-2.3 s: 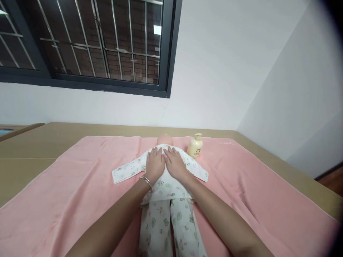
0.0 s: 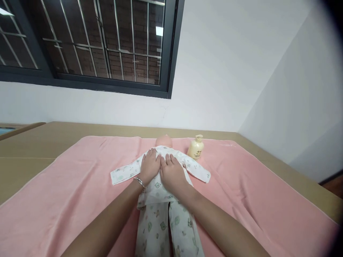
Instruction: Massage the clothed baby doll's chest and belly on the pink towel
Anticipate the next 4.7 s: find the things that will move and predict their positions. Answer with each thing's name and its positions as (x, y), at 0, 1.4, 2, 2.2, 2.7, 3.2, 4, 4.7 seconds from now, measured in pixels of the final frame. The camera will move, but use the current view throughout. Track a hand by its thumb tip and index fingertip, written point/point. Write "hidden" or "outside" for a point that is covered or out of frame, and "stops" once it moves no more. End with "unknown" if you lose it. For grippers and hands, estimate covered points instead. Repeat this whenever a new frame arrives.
left hand: (159, 155)/(156, 149) (166, 165)/(166, 155) (164, 162)/(166, 153) (161, 158)/(160, 150) unknown
right hand: (162, 167)/(162, 156) (170, 155)/(170, 149) (173, 156)/(175, 149) (171, 158)/(170, 146) (164, 164)/(161, 154) (172, 158)/(168, 147) (198, 144)/(195, 133) (194, 143)/(193, 136)

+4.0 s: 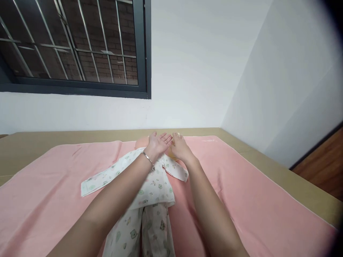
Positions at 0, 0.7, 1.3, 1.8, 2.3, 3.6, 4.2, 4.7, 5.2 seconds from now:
left hand: (157, 132)/(166, 132) (145, 143)/(157, 144) (129, 146)/(149, 141) (119, 163)/(141, 148) unknown
right hand: (174, 145)/(172, 133) (169, 144)/(169, 137) (124, 173)/(121, 155) (74, 250)/(74, 193) (141, 166)/(136, 147) (148, 159)/(150, 153) (143, 161)/(144, 156) (143, 165)/(146, 157) (145, 159)/(148, 152)

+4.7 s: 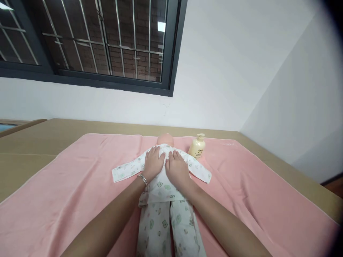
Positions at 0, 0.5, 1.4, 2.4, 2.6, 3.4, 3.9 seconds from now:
right hand: (168, 159)/(170, 152) (170, 154)/(171, 147) (170, 156)/(170, 152) (169, 157)/(170, 148) (169, 156)/(170, 148) (169, 160)/(168, 158) (170, 158)/(168, 155)

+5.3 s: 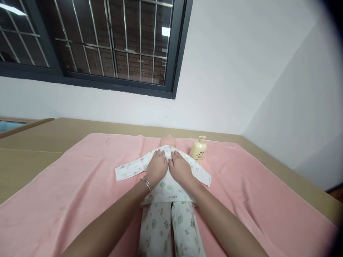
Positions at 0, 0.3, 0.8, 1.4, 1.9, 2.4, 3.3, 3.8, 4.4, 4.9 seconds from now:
left hand: (164, 157)/(164, 152) (166, 160)/(167, 158) (164, 155)/(162, 152) (165, 157)/(162, 157) (165, 157)/(162, 156) (167, 158)/(165, 157) (165, 159)/(167, 159) (162, 155)/(164, 150) (162, 155)/(164, 150) (164, 159)/(167, 156)

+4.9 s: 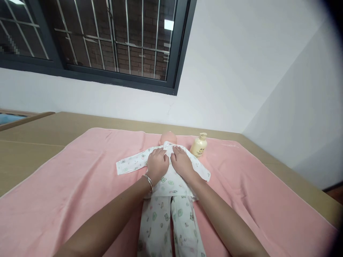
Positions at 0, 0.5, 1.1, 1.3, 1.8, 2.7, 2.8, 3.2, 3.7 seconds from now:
left hand: (164, 155)/(167, 152) (165, 155)/(166, 150) (164, 154)/(164, 148) (164, 154)/(165, 149) (164, 155)/(165, 149) (164, 153)/(162, 146) (165, 154)/(162, 146) (165, 153)/(162, 146) (183, 130)/(189, 132)
right hand: (174, 153)/(173, 147) (172, 154)/(172, 150) (172, 157)/(169, 156) (171, 157)/(169, 150) (173, 152)/(173, 146) (171, 155)/(171, 146) (170, 155)/(170, 147) (170, 155)/(169, 148) (201, 142)/(203, 129)

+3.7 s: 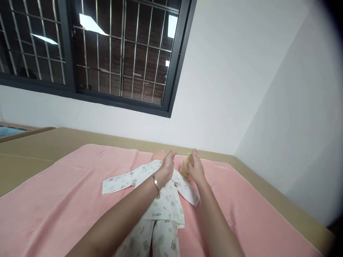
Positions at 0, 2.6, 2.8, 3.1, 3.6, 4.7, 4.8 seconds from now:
baby doll in white patterned pajamas: (162, 198) (162, 198) (162, 198) (155, 199) (156, 200) stops
left hand: (172, 150)/(179, 152) (163, 200)/(160, 182) unknown
right hand: (189, 162)/(192, 150) (129, 219)/(129, 190) (156, 181)/(158, 160) (153, 181)/(149, 168) (156, 176)/(155, 167) (160, 178)/(160, 171) (160, 179)/(159, 172)

